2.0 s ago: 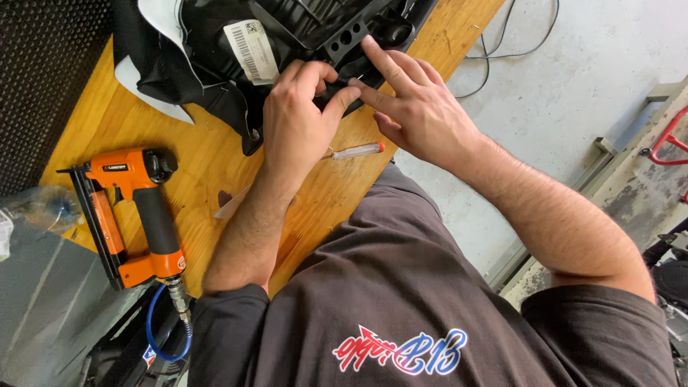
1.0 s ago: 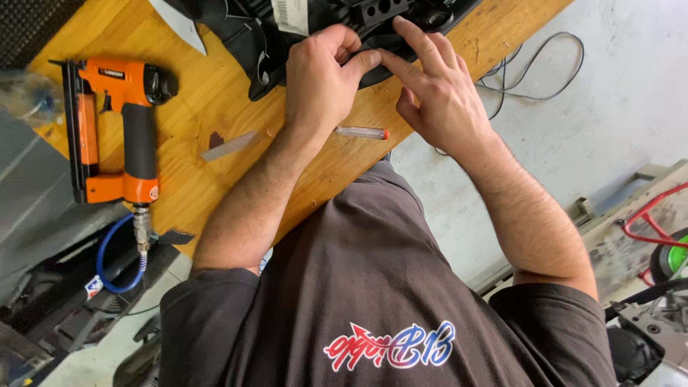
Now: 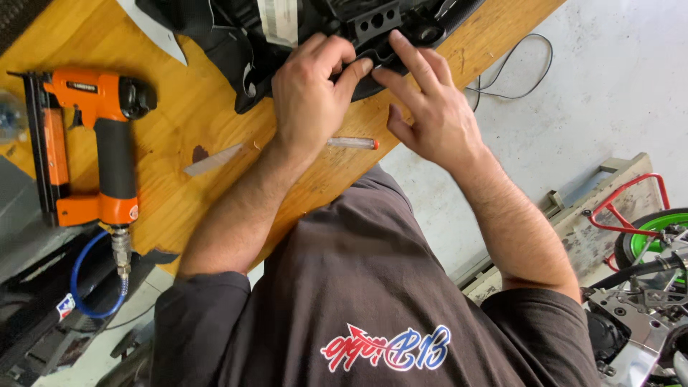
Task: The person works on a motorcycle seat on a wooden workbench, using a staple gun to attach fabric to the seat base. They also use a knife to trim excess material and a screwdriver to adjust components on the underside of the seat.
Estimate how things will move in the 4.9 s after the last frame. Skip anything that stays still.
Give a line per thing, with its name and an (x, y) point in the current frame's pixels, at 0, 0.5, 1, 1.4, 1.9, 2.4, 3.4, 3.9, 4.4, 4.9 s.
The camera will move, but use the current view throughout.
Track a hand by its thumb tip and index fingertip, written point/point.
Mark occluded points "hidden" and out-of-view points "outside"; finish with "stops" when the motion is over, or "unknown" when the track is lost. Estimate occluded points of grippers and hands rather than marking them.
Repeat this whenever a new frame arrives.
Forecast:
black motorcycle seat: (317, 22) outside outside (315, 4) (329, 19) (367, 3) (345, 7) outside outside outside
orange pneumatic staple gun: (91, 140) (91, 140) (91, 140) (91, 140) (91, 140) (91, 140) (242, 294) (449, 202) (456, 178) (433, 142)
clear screwdriver with red cap: (350, 143) (350, 143) (350, 143) (350, 143) (413, 95) (436, 80) (436, 80) (436, 80) (436, 80) hidden
left hand: (370, 65)/(349, 74) (370, 59)/(353, 66) (373, 58)/(353, 65) (374, 64)/(362, 60) (376, 70)/(360, 66) (375, 70)/(367, 63) (371, 71)/(320, 29) (368, 61)/(351, 47) (371, 77)/(362, 72) (369, 74)/(356, 81)
right hand: (404, 108)/(377, 78) (388, 121)/(386, 91) (394, 114)/(380, 72) (382, 129)/(378, 88) (425, 108)/(417, 102) (213, 168)/(216, 153) (198, 298)/(199, 270) (440, 259)/(441, 250) (433, 208)/(444, 205) (419, 180)/(445, 190)

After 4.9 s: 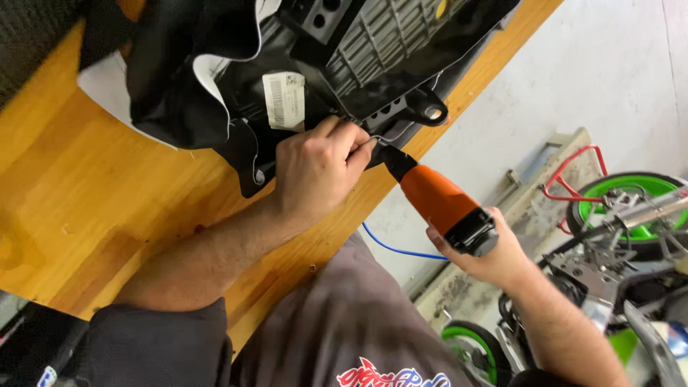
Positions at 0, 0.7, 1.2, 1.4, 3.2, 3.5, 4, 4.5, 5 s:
black motorcycle seat: (306, 59) (313, 89) (328, 108) (366, 137) hidden (243, 173) (249, 179) (256, 186) (247, 170)
orange pneumatic staple gun: (439, 204) (448, 222) (437, 225) (443, 244) (434, 211) (437, 209) (436, 213) (433, 238) (406, 203)
left hand: (372, 146)/(361, 154) (378, 153)/(363, 172) (372, 162)/(362, 179) (373, 170)/(363, 185) unknown
right hand: (430, 241)/(454, 248) (437, 262)/(454, 269) (427, 270)/(445, 270) (424, 267)/(449, 275) (407, 241)/(417, 249) (405, 240)/(410, 250) (405, 247)/(418, 265) (413, 270)/(416, 243) (392, 242)/(400, 230)

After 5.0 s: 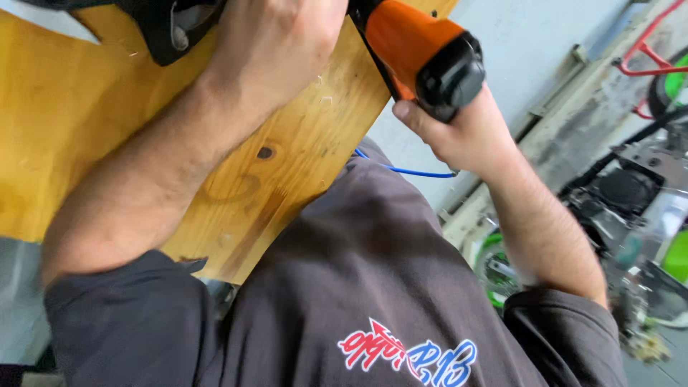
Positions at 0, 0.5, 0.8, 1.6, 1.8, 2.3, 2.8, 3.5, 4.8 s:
black motorcycle seat: (177, 19) outside outside (201, 77) (200, 53) (183, 53) (188, 60) (178, 53) (175, 41)
orange pneumatic staple gun: (417, 54) (408, 88) (383, 114) (415, 154) (397, 146) (413, 134) (425, 132) (405, 129) (393, 119)
left hand: outside/(321, 24) outside/(318, 16) (319, 0)/(298, 17) (350, 90)/(342, 82) (349, 72)/(334, 74) (329, 65)/(326, 88) (337, 71)/(331, 99) (328, 68)/(322, 96) (312, 51)/(309, 89)
right hand: (399, 111)/(410, 93) (396, 135)/(403, 126) (384, 154)/(389, 121) (429, 175)/(416, 137) (413, 169)/(400, 122) (421, 148)/(412, 124) (447, 158)/(423, 122) (435, 161)/(426, 140) (408, 155)/(428, 144)

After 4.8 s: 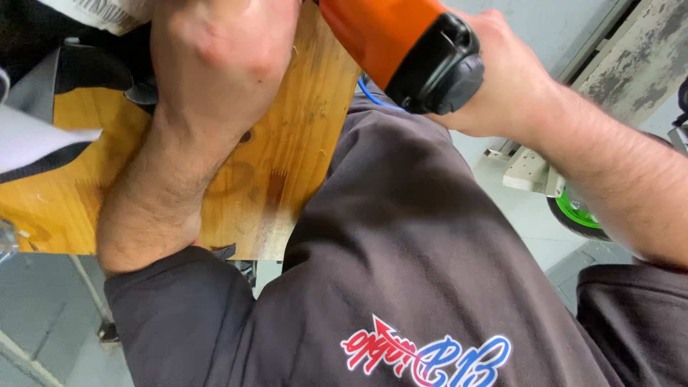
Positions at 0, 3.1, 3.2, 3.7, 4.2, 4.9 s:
black motorcycle seat: (70, 43) (44, 36) (21, 32) (67, 16) (116, 1) (88, 10)
orange pneumatic staple gun: (396, 45) (422, 50) (412, 44) (413, 115) (409, 103) (427, 79)
left hand: outside/(263, 44) outside/(270, 25) outside/(270, 14) outside (298, 25)/(307, 50) (290, 39)/(296, 79)
right hand: (426, 90)/(450, 69) (448, 99)/(429, 43) (413, 96)/(425, 70) (434, 142)/(414, 99) (429, 133)/(407, 81) (458, 104)/(417, 61)

